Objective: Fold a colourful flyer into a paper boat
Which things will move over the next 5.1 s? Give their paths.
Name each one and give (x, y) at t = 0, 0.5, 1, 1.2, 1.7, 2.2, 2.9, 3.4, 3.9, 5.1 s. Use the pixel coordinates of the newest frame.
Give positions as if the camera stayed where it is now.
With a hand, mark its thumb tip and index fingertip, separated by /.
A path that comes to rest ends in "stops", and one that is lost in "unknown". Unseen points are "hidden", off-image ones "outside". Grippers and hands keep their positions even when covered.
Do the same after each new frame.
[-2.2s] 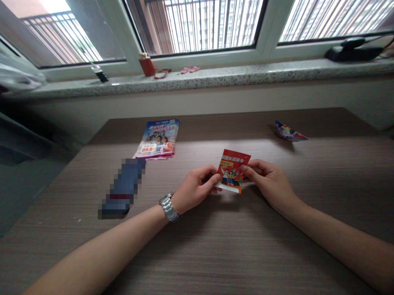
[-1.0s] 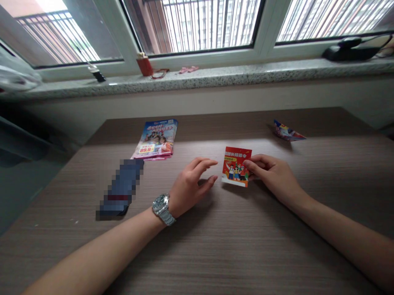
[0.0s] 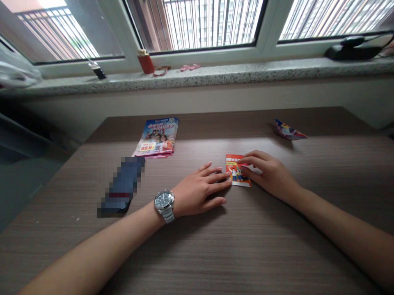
red and white folded flyer: (238, 170) (236, 169) (235, 170) (237, 174) (238, 173) (237, 173) (236, 172) (235, 174) (234, 176) (230, 173)
right hand: (243, 168)/(238, 166) (234, 173)/(232, 174) (228, 170)/(230, 172) (228, 162)/(229, 164) (228, 156)/(230, 158) (227, 156)/(229, 158) (227, 174)/(229, 173) (228, 179)/(229, 177) (230, 187)/(227, 179) (239, 188)/(230, 175)

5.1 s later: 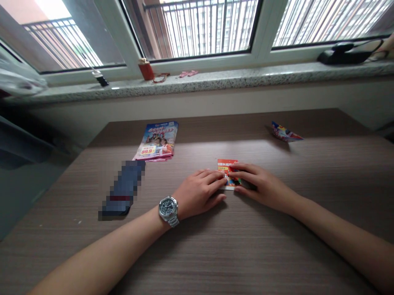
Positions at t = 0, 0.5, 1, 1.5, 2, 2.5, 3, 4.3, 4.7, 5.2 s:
red and white folded flyer: (228, 175) (227, 175) (226, 175) (227, 175) (227, 176) (221, 172) (221, 172) (224, 173) stops
left hand: (226, 197)/(230, 182) (223, 194)/(224, 183) (222, 189)/(224, 184) (217, 186)/(226, 180) (215, 187)/(223, 184) (208, 174)/(212, 174) (208, 179)/(218, 175) (225, 198)/(229, 182) (229, 204)/(235, 185) (229, 204)/(237, 185)
right hand: (238, 190)/(228, 177) (238, 194)/(230, 178) (241, 187)/(236, 178) (242, 185)/(239, 181) (240, 193)/(231, 188) (241, 192)/(230, 189) (241, 193)/(232, 190) (243, 183)/(236, 182) (242, 179)/(236, 176) (240, 178)/(235, 173)

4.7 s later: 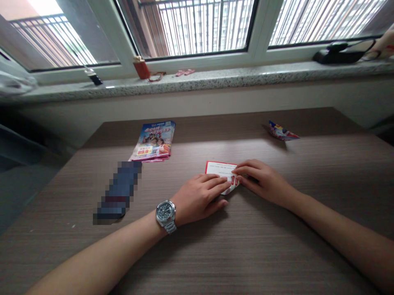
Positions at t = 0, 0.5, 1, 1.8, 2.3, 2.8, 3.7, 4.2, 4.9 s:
left hand: (227, 204)/(233, 185) (227, 204)/(234, 185) (226, 204)/(232, 184) (224, 210)/(232, 190) (224, 210)/(231, 190) (217, 212)/(226, 197) (221, 215)/(230, 195) (221, 212)/(230, 193) (221, 211)/(229, 193)
right hand: (240, 179)/(234, 176) (237, 177)/(233, 173) (240, 190)/(228, 180) (240, 196)/(226, 181) (241, 197)/(226, 182) stops

